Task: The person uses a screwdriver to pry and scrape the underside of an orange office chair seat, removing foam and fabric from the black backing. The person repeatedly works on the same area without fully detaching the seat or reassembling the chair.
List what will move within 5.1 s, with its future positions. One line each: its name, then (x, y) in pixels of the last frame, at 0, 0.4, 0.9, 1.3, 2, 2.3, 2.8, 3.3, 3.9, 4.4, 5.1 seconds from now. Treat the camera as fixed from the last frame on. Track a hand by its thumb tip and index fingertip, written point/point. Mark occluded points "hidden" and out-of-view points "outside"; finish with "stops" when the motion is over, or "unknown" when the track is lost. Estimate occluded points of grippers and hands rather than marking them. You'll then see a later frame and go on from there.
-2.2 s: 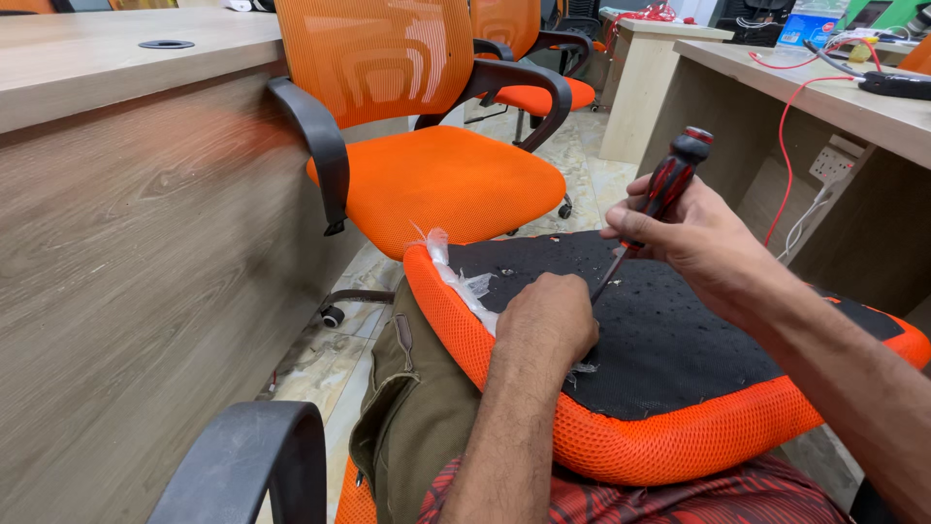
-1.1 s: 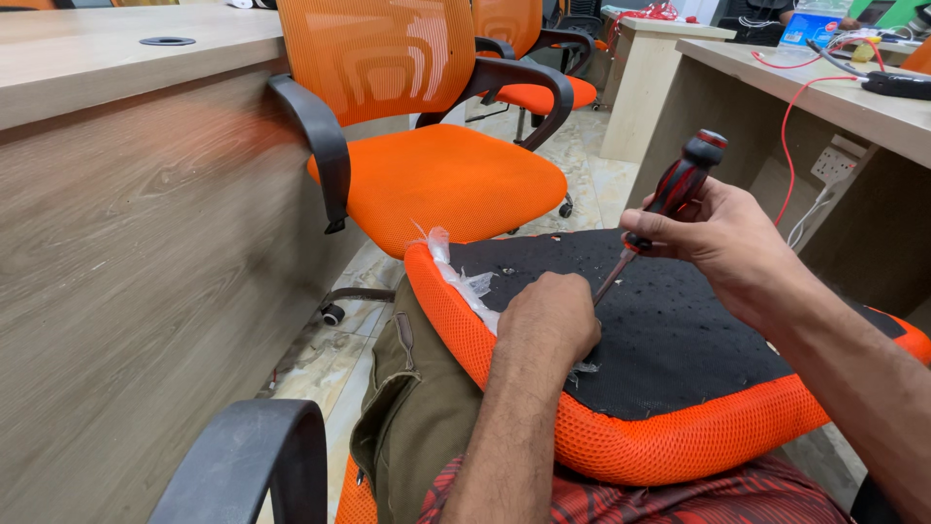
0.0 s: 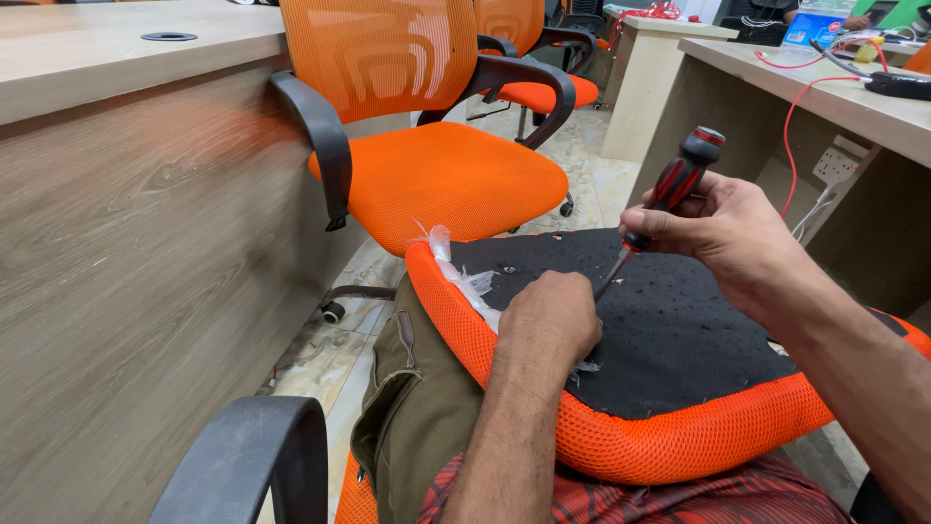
red and black screwdriver: (659, 205) (656, 204) (670, 215) (672, 216) (666, 213) (670, 217) (666, 208) (676, 221) stops
right hand: (638, 217)/(650, 199) (639, 219)/(642, 203) (651, 208)/(649, 189) (652, 216)/(651, 195) (650, 228)/(644, 194) (645, 226)/(647, 192) (653, 225)/(651, 201) (657, 221)/(668, 212) (655, 228)/(650, 203) (661, 216)/(667, 212) (657, 219)/(667, 211)

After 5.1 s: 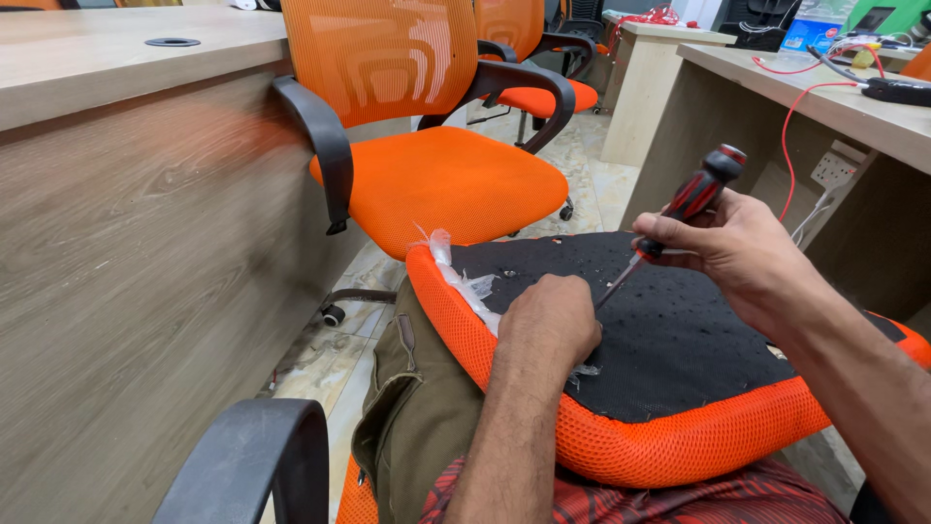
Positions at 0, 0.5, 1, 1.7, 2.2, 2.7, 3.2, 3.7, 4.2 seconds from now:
right hand: (656, 222)/(666, 215) (653, 216)/(649, 181) (660, 225)/(660, 204) (654, 231)/(659, 210) (659, 219)/(667, 203) (658, 221)/(643, 182) (654, 228)/(650, 202) (663, 214)/(675, 207) (654, 227)/(651, 185)

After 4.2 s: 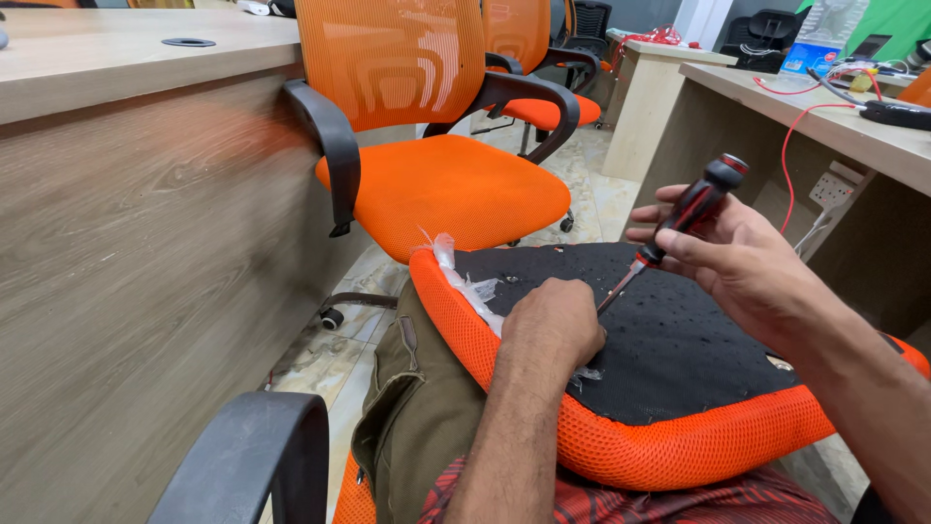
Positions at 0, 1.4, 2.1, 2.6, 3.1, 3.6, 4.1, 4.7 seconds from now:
red and black screwdriver: (673, 229) (670, 226) (679, 236) (633, 230) (616, 223) (615, 227) (668, 224) (684, 241)
left hand: (588, 338)/(582, 323) (588, 338)/(581, 323) (591, 336)/(580, 320) (620, 294)/(602, 295) (609, 295)/(596, 304) (600, 306)/(592, 298) (602, 334)/(583, 317) (598, 337)/(584, 322)
right hand: (659, 234)/(656, 194) (662, 239)/(663, 218) (666, 242)/(677, 220) (720, 185)/(675, 193) (863, 256)/(755, 283) (619, 226)/(604, 195) (660, 223)/(652, 202) (660, 223)/(662, 229)

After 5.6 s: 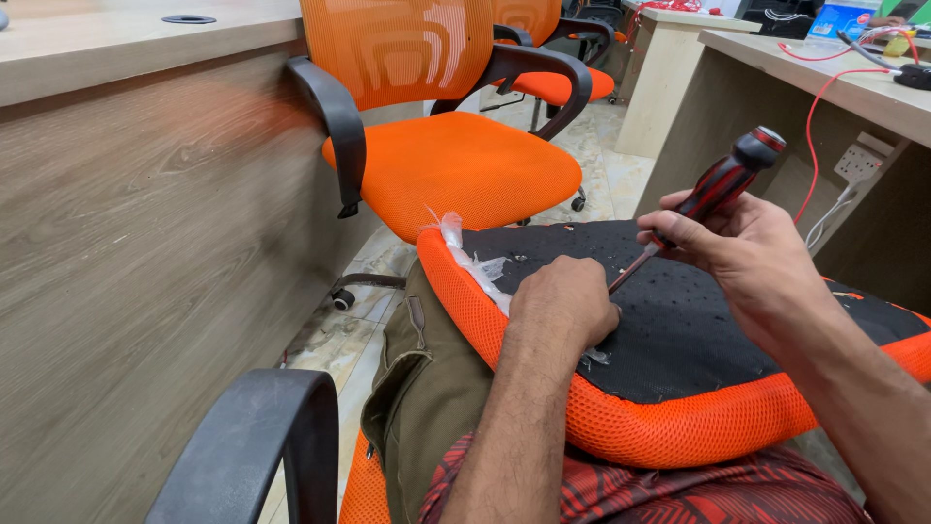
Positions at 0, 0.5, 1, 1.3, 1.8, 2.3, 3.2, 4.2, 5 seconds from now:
red and black screwdriver: (691, 211) (689, 215) (690, 210) (673, 201) (654, 193) (690, 212) (691, 215) (675, 198) (689, 213)
right hand: (663, 217)/(666, 204) (662, 219)/(671, 199) (662, 208)/(662, 213) (653, 213)/(653, 192) (640, 199)/(650, 179) (661, 206)/(669, 200) (673, 212)/(672, 187) (658, 215)/(655, 191) (666, 209)/(669, 193)

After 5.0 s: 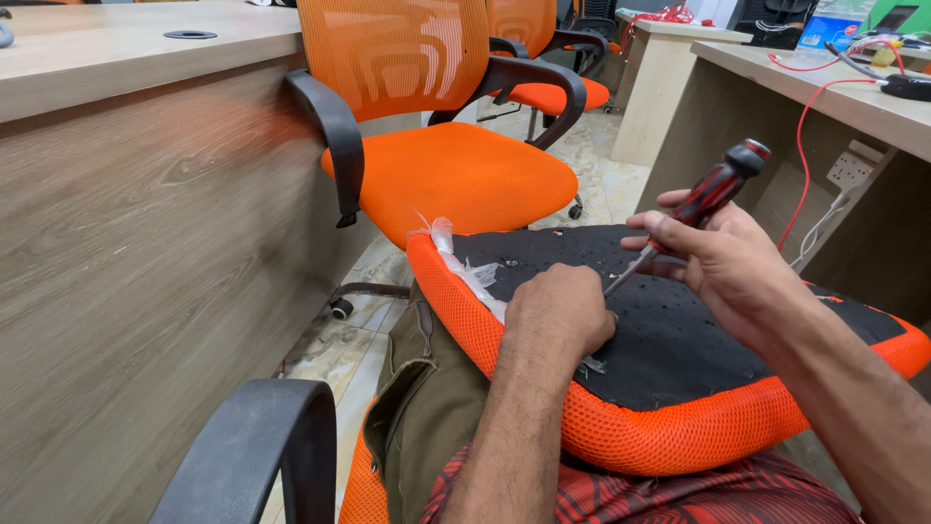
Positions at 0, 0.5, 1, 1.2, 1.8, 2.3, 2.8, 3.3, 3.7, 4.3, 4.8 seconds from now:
red and black screwdriver: (681, 221) (687, 227) (686, 224) (688, 231) (693, 229) (706, 243) (697, 233) (705, 245) stops
right hand: (658, 217)/(660, 201) (665, 215)/(659, 214) (642, 227)/(654, 231) (665, 225)/(667, 216) (677, 227)/(662, 208) (678, 228)/(675, 228) (670, 236)/(699, 216) (703, 215)/(683, 227) (703, 216)/(684, 227) (707, 214)/(695, 222) (697, 219)/(692, 221)

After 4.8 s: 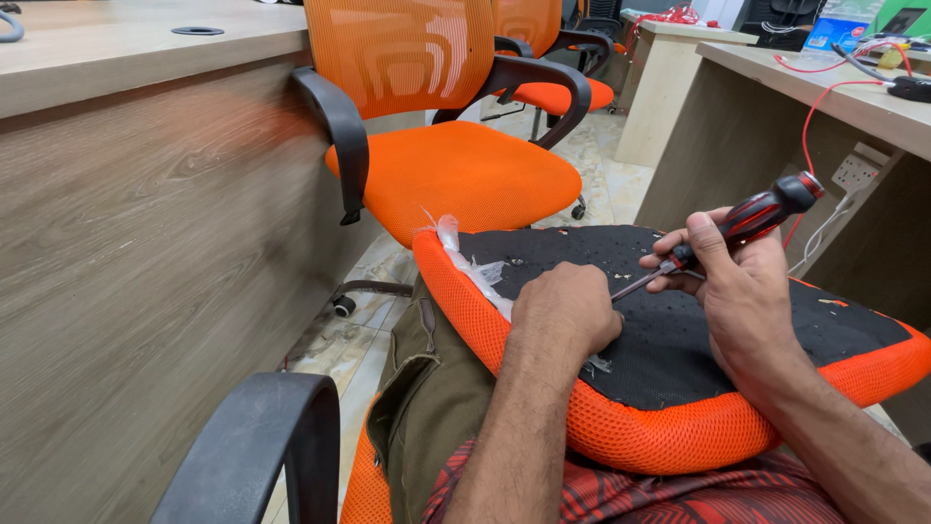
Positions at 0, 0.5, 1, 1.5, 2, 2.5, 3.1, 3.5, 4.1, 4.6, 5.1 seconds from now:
red and black screwdriver: (710, 240) (687, 221) (656, 198) (685, 212) (683, 211) (677, 211) (664, 206) stops
right hand: (702, 216)/(697, 219) (665, 215)/(661, 201) (638, 197)/(648, 186) (659, 201)/(674, 200) (649, 203)/(668, 186) (653, 210)/(667, 181) (642, 222)/(643, 192) (643, 227)/(643, 195) (645, 216)/(652, 202) (648, 226)/(643, 187) (645, 221)/(639, 196)

